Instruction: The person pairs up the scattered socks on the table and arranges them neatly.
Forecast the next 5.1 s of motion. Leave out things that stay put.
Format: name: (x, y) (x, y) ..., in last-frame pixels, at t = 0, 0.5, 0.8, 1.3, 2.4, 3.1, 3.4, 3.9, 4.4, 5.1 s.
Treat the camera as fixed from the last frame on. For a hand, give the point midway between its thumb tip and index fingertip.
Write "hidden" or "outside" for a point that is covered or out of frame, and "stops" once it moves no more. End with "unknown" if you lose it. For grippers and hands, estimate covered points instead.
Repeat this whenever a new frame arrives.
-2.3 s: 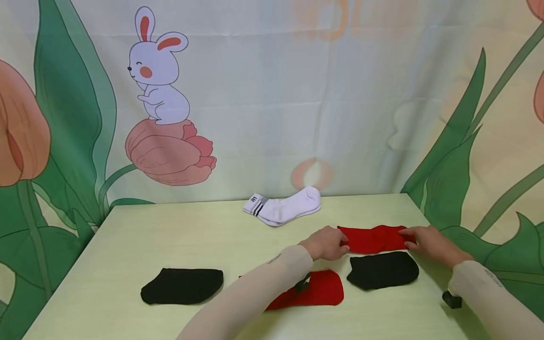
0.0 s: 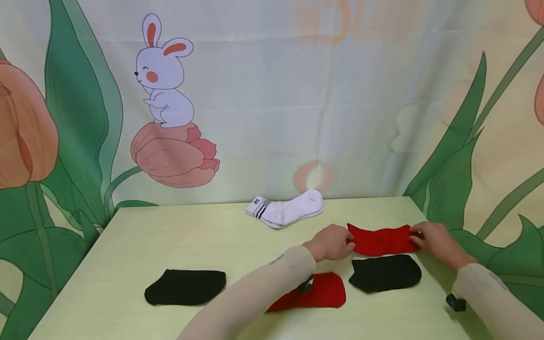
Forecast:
red sock: (382, 241) (383, 238) (381, 235) (380, 232) (375, 230) (370, 232) (367, 234) (361, 238) (352, 242) (335, 244)
left hand: (339, 234) (338, 232) (337, 230) (333, 227) (328, 227) (322, 229) (319, 231) (313, 234) (304, 237) (286, 240)
right hand: (388, 228) (390, 224) (390, 224) (390, 220) (389, 219) (384, 221) (383, 222) (378, 226) (370, 229) (356, 234)

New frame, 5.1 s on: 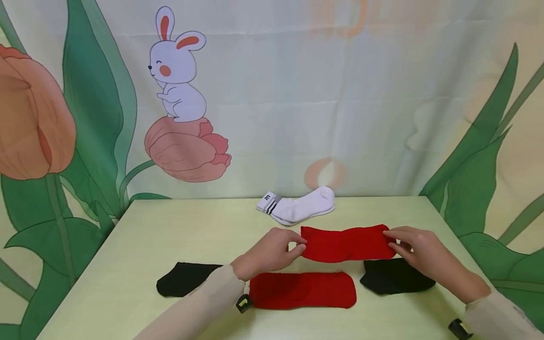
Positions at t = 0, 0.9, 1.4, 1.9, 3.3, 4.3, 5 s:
red sock: (347, 244) (324, 253) (309, 262) (302, 274) (300, 287) stops
left hand: (297, 237) (274, 246) (261, 255) (253, 267) (254, 277) stops
right hand: (368, 234) (349, 242) (340, 251) (332, 259) (329, 278) stops

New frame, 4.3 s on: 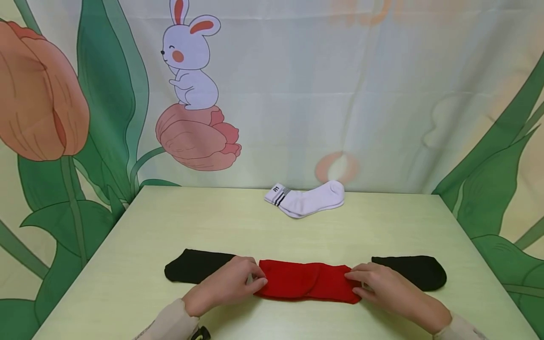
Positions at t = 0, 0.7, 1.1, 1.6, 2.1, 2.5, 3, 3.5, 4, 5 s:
red sock: (306, 280) (306, 280) (306, 280) (306, 279) (306, 280) (305, 280) (305, 280) (305, 280) (305, 277) (305, 263)
red sock: (306, 299) (306, 299) (306, 298) (306, 297) (306, 296) (306, 295) (305, 296) (305, 297) (304, 294) (306, 279)
right hand: (336, 274) (333, 271) (329, 272) (324, 277) (323, 282) (322, 282) (322, 283) (322, 283) (323, 280) (322, 263)

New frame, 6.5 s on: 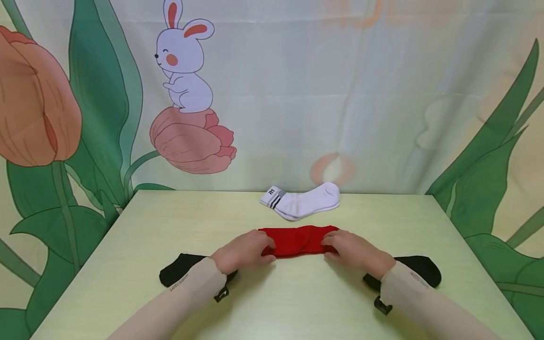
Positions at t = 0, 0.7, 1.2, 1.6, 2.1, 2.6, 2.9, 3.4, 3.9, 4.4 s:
red sock: (299, 240) (299, 232) (299, 227) stops
red sock: (299, 253) (298, 244) stops
left hand: (268, 246) (268, 240) (268, 236) (268, 234) (268, 234) (266, 232) (262, 229) (248, 227) (230, 229) (215, 231)
right hand: (312, 243) (310, 235) (310, 232) (310, 231) (310, 231) (309, 230) (306, 229) (295, 231) (289, 233) (283, 235)

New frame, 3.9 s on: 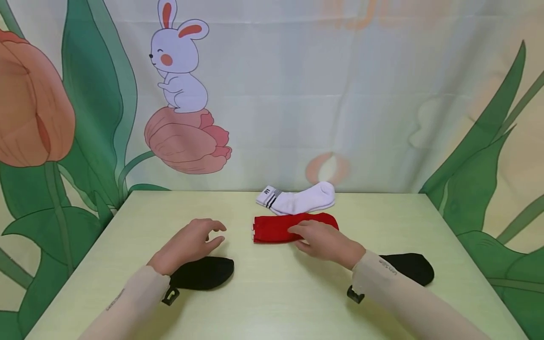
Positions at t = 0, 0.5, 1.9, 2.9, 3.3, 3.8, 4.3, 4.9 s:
black ankle sock: (201, 273) (201, 273) (201, 273) (201, 273) (187, 269) (188, 268) stops
left hand: (225, 229) (210, 231) (186, 241) (182, 250) stops
right hand: (285, 232) (279, 234) (248, 242) (225, 251) (221, 254) (227, 260) stops

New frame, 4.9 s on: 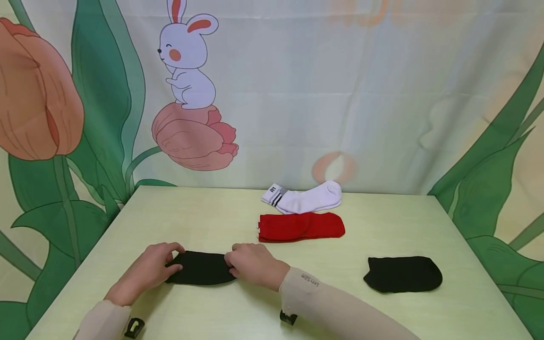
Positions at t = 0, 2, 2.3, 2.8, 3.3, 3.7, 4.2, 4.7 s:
black ankle sock: (201, 267) (202, 268) (203, 267) (206, 267) (212, 266) (217, 266) (225, 267) (237, 269)
left hand: (188, 249) (187, 249) (188, 250) (189, 252) (193, 253) (197, 253) (204, 255) (214, 257)
right hand: (233, 259) (232, 256) (233, 254) (236, 255) (242, 253) (247, 254) (255, 254) (266, 255)

